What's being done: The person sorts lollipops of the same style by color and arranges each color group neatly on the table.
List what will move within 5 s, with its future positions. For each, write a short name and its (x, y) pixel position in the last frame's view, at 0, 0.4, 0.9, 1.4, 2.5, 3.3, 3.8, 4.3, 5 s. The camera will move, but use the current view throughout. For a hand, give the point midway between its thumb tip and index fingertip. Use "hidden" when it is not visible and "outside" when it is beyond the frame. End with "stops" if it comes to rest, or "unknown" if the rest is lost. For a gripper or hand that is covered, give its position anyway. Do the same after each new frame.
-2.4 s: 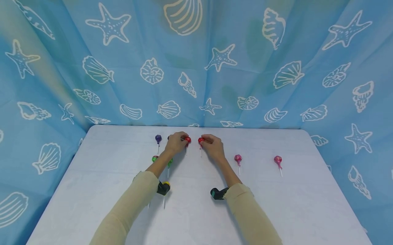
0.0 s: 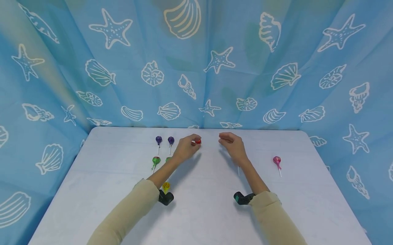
pink lollipop: (238, 161) (238, 161) (238, 161) (238, 161) (239, 161) (234, 163) (222, 165) (197, 163) (187, 164)
left hand: (204, 141) (213, 144) (224, 147) (231, 151) (241, 155) (237, 158) (225, 160) (202, 159) (191, 159)
right hand: (222, 137) (240, 139) (260, 147) (277, 153) (278, 156) (278, 156) (278, 156) (278, 156) (275, 157)

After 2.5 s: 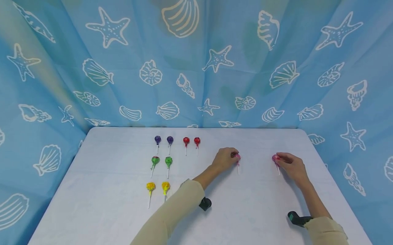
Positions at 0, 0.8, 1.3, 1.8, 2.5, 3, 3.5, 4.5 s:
pink lollipop: (238, 160) (233, 162) (221, 164) (196, 163) (186, 164) stops
pink lollipop: (276, 161) (276, 161) (276, 161) (276, 160) (272, 162) (252, 158) (216, 159) (198, 163)
left hand: (240, 154) (236, 157) (224, 159) (201, 158) (190, 158) stops
right hand: (277, 155) (277, 155) (277, 155) (277, 154) (274, 156) (253, 153) (218, 155) (200, 159)

